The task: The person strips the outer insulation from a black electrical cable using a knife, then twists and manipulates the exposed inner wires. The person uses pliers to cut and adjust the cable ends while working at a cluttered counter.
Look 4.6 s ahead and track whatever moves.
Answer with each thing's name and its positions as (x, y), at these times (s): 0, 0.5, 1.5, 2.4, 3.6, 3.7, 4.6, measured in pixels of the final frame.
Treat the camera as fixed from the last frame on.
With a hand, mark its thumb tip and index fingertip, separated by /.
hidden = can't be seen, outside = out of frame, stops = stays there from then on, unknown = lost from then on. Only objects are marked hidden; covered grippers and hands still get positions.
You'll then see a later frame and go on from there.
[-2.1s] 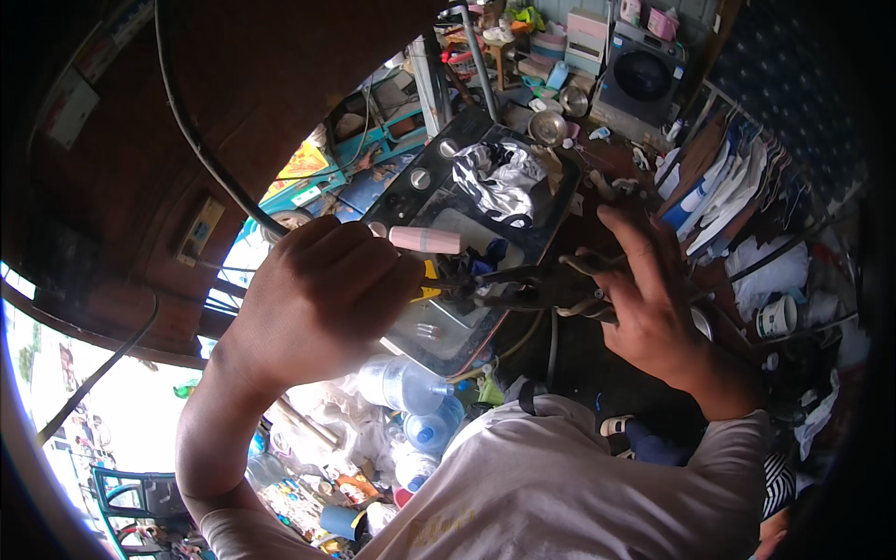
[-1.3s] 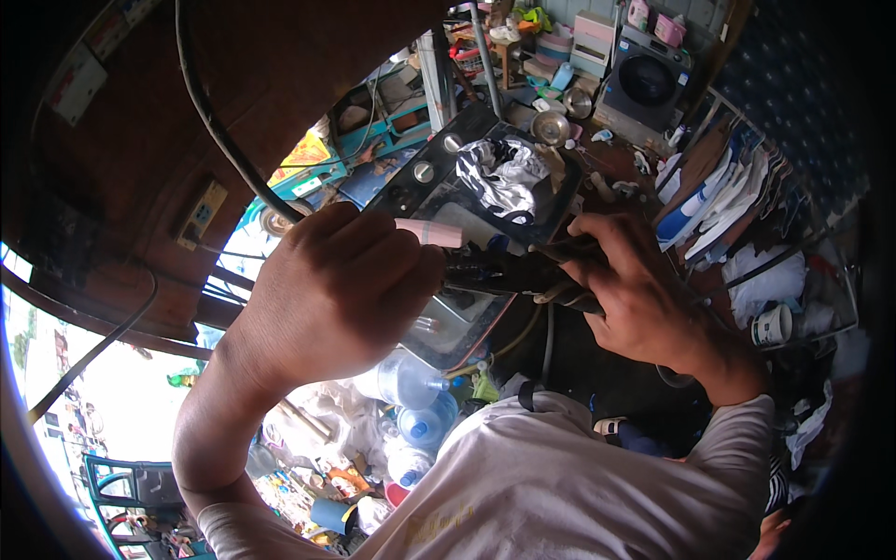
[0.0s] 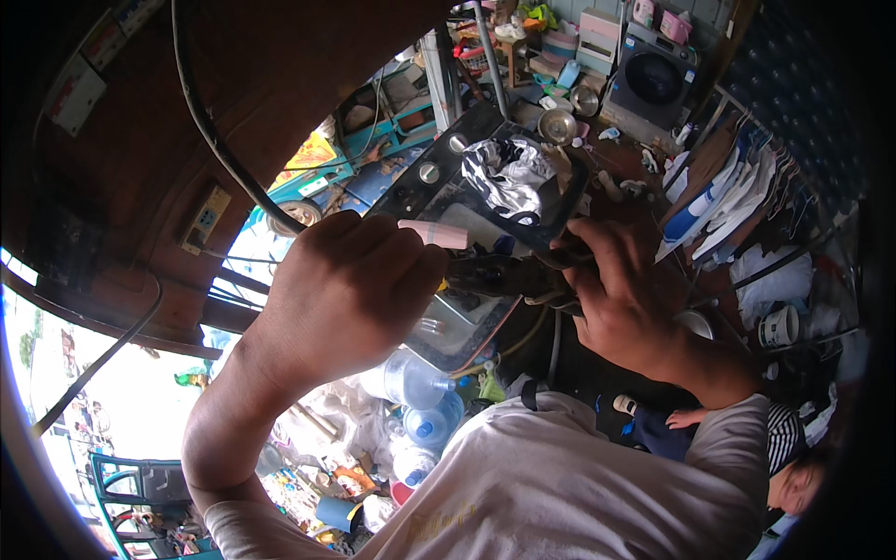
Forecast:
black electrical cable: (232, 165) (236, 164) (223, 139) (214, 120) (215, 120) (224, 122) (248, 123)
dark pliers: (525, 277) (522, 274) (528, 259) (499, 246) (537, 208) (526, 206) (497, 292)
left hand: (410, 276)/(424, 258) (407, 277)/(420, 258) (421, 252)/(438, 226) (455, 227)/(460, 197) (454, 270)/(468, 231) (460, 272)/(471, 237) (463, 251)/(469, 228)
right hand: (572, 288)/(576, 267) (575, 303)/(554, 283) (565, 278)/(550, 225) (480, 285)/(483, 259) (494, 241)/(487, 198) (497, 269)/(496, 223) (491, 324)/(472, 294)

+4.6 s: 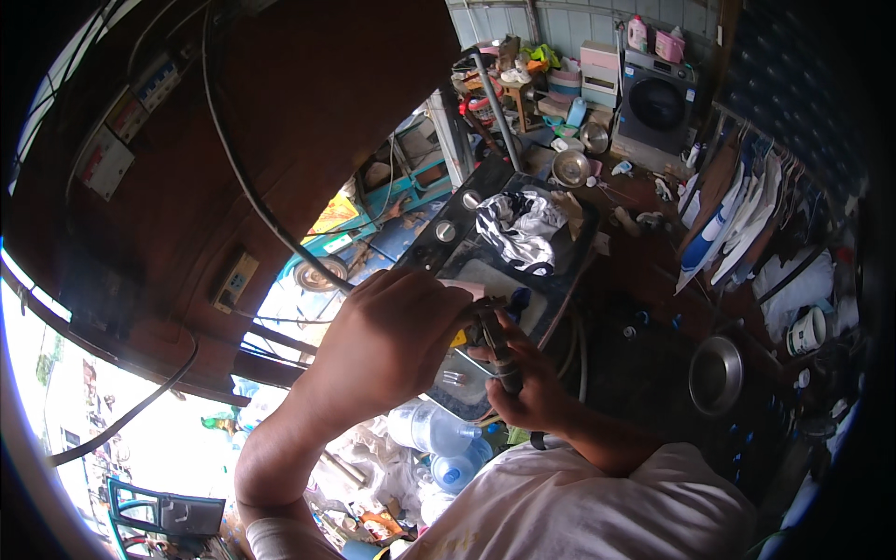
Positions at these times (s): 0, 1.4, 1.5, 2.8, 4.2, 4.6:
black electrical cable: (269, 220) (298, 208) (297, 208) (297, 225) (166, 230) (211, 254)
dark pliers: (500, 350) (503, 338) (504, 335) (554, 311) (631, 319) (543, 312)
left hand: (456, 322)/(460, 303) (464, 287)/(469, 273) (462, 288)/(467, 273) (448, 315)/(462, 292) (406, 348)/(404, 339) (387, 338)/(388, 323)
right hand: (496, 379)/(476, 353) (506, 402)/(485, 366) (504, 397)/(490, 345) (582, 324)/(570, 302) (657, 359)/(639, 345) (595, 315)/(589, 294)

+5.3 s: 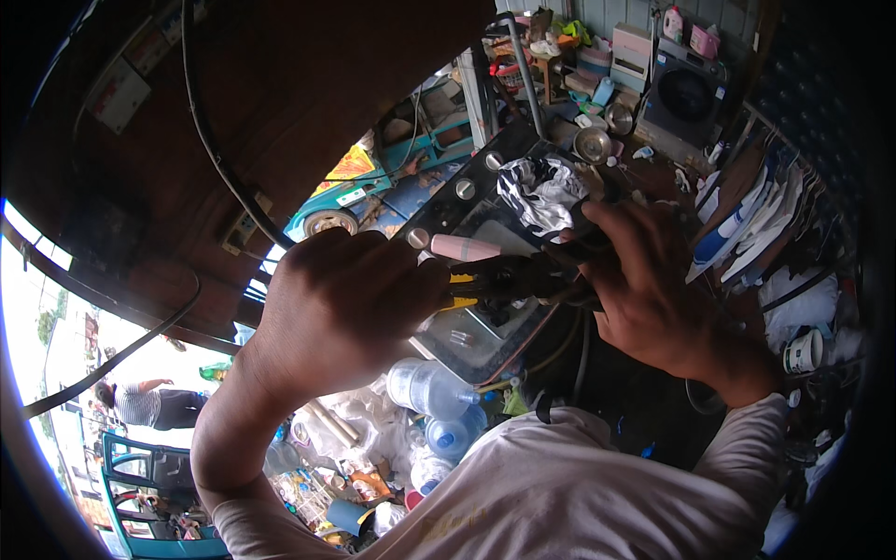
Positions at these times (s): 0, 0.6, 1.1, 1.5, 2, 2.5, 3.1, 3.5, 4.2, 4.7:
black electrical cable: (228, 178) (223, 170) (265, 185) (241, 168) (267, 163) (269, 136) (271, 132) (267, 147) (263, 171) (245, 184)
dark pliers: (539, 276) (542, 263) (578, 288) (641, 256) (494, 310) (490, 291) (481, 284) (496, 281) (533, 252) (525, 259)
left hand: (427, 297)/(427, 275) (426, 291)/(426, 277) (458, 314)/(463, 300) (397, 238)/(396, 221) (420, 258)/(430, 243) (457, 242)/(464, 225) (471, 262)/(469, 228) (434, 256)/(394, 239) (410, 269)/(420, 251) (406, 288)/(424, 267)
right hand: (590, 276)/(587, 251) (596, 239)/(582, 206) (628, 270)/(608, 241) (649, 308)/(633, 279) (509, 351)/(487, 329) (495, 338)/(476, 300) (485, 338)/(467, 304) (474, 356)/(460, 318) (561, 290)/(545, 262) (587, 241)/(576, 204)

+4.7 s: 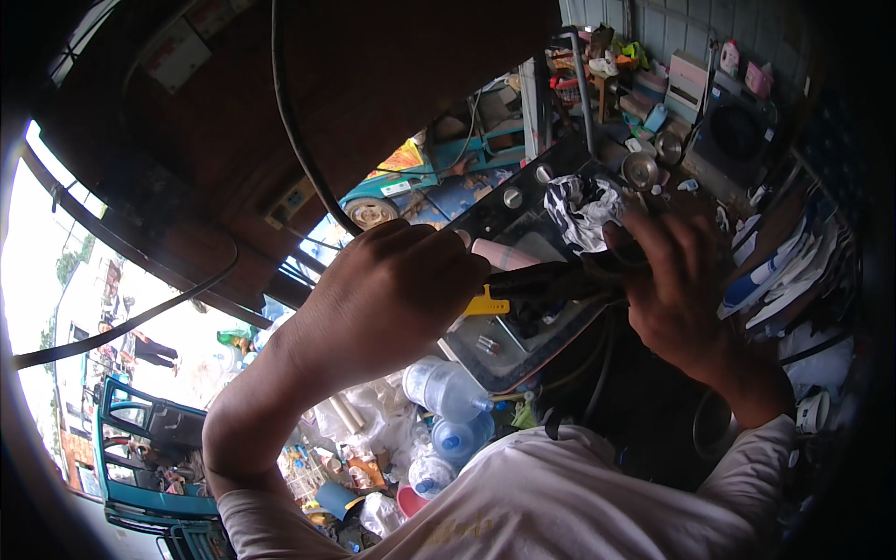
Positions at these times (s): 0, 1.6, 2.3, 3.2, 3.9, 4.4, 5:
black electrical cable: (308, 165) (325, 132) (416, 122) (398, 62) (369, 118) (368, 130) (370, 113)
dark pliers: (571, 280) (566, 306) (592, 292) (587, 303) (579, 291) (572, 272) (606, 283)
left hand: (456, 292)/(478, 275) (517, 261)/(540, 235) (567, 278)/(540, 248) (532, 254)/(510, 247) (504, 242)/(514, 236) (506, 254)/(511, 236) (525, 265)/(512, 220)
right hand: (632, 271)/(628, 233) (528, 360)/(512, 312) (553, 339)/(553, 298) (556, 338)/(550, 294) (533, 374)/(517, 338) (527, 355)/(518, 333) (540, 341)/(543, 315)

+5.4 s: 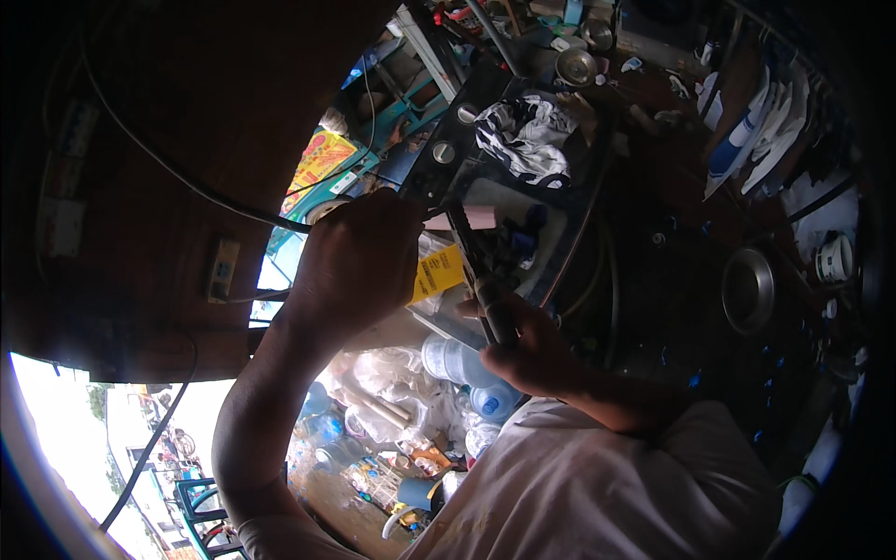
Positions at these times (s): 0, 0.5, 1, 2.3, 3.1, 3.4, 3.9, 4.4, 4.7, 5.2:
black electrical cable: (210, 195) (210, 194) (203, 195) (234, 272) (192, 274) (181, 275) (166, 290) (172, 297) (173, 300) (176, 293)
dark pliers: (480, 276) (468, 271) (483, 283) (480, 251) (499, 268) (499, 268) (499, 268) (499, 268) (499, 268) hidden
small metal connector sleeve: (473, 310) (473, 310) (473, 310) (473, 310) (445, 300) (453, 303) (463, 327) (456, 338) (458, 334) (451, 352)
left hand: (415, 233)/(420, 217) (447, 260)/(413, 232) (442, 274)/(414, 225) (374, 298)/(375, 278) (330, 334)/(337, 304) (361, 343)/(364, 329) (377, 366)/(377, 353) (375, 370)/(373, 359) (384, 375)/(375, 369) (387, 380)/(378, 373)
right hand: (491, 349)/(465, 306) (480, 347)/(467, 319) (503, 337)/(471, 295) (494, 284)/(493, 276) (456, 308)/(461, 302) (482, 311)/(482, 301) (498, 338)/(497, 331) (493, 337)/(488, 335) (494, 354)/(491, 339) (496, 353)/(476, 354)

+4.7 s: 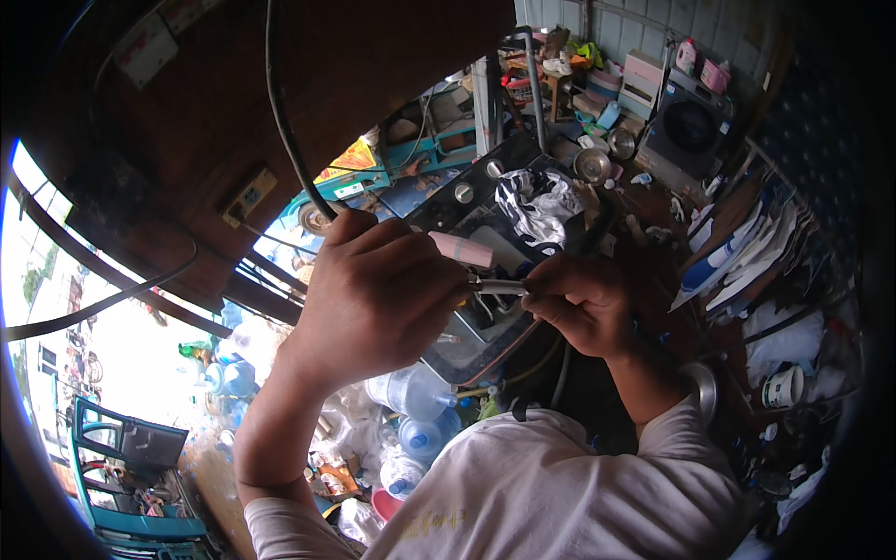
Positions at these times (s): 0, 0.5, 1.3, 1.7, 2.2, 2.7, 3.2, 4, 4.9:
black electrical cable: (291, 151) (291, 150) (286, 144) (272, 125) (273, 83) (310, 82) (320, 91) (263, 119) (259, 141)
small metal connector sleeve: (501, 287) (499, 291) (492, 269) (507, 264) (527, 277) (547, 296) (554, 290) (508, 283) (474, 283)
left hand: (447, 292)/(449, 279) (445, 299)/(447, 286) (446, 284)/(463, 261) (445, 267)/(462, 254) (464, 293)/(460, 275) (464, 315)/(475, 297) (449, 303)/(456, 291) (432, 290)/(457, 281) (417, 284)/(437, 280)
right hand: (523, 310)/(528, 294) (530, 304)/(528, 288) (512, 295)/(495, 272) (507, 285)/(497, 252) (508, 299)/(506, 263) (510, 323)/(517, 292) (513, 324)/(510, 300) (481, 313)/(481, 275) (465, 313)/(456, 289)

